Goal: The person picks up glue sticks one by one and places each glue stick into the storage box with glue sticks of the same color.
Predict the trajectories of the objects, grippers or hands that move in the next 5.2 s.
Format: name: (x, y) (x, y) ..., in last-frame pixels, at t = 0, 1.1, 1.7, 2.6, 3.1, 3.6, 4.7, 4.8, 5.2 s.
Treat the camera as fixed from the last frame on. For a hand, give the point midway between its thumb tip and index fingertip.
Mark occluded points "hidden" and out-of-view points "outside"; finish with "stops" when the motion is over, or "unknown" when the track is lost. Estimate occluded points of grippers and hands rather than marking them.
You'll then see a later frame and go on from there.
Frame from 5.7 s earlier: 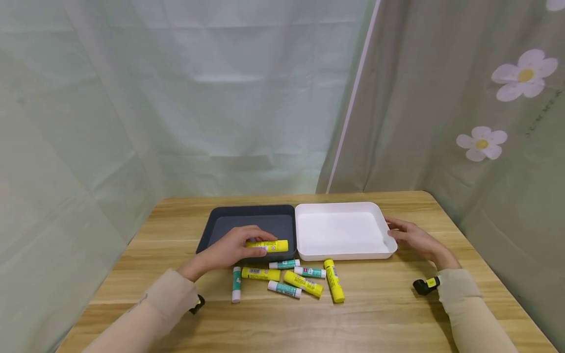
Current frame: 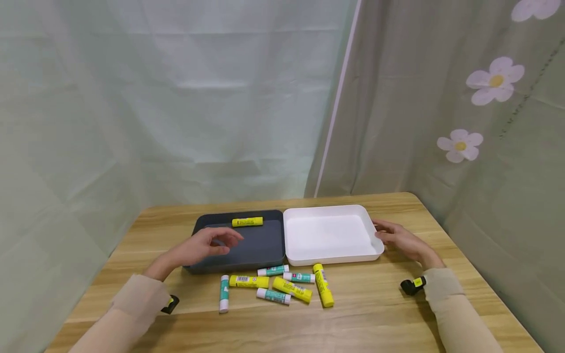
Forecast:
green and white glue stick: (224, 293) (224, 293) (224, 293) (222, 296) (223, 297) (224, 297) (227, 296) (228, 295) (241, 278)
left hand: (226, 246) (222, 275) (219, 287) (217, 300) (218, 301) (219, 301) (222, 297) (222, 296) (235, 279)

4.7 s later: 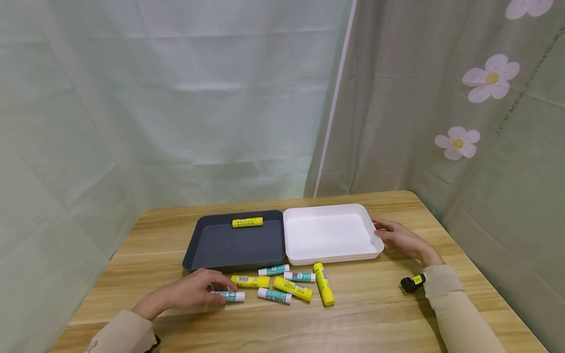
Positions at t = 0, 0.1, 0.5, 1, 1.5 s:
green and white glue stick: (228, 296) (229, 295) (242, 278) (261, 259) (275, 246)
left hand: (223, 297) (223, 296) (236, 279) (256, 260) (269, 247)

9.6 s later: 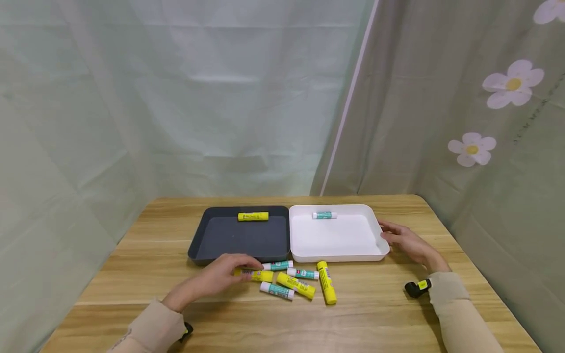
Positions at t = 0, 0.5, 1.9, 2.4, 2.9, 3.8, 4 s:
yellow glue stick: (253, 276) (254, 275) (253, 269) (256, 254) (257, 241) (259, 224) (258, 220)
left hand: (248, 274) (246, 279) (242, 270) (245, 255) (246, 241) (246, 225) (246, 222)

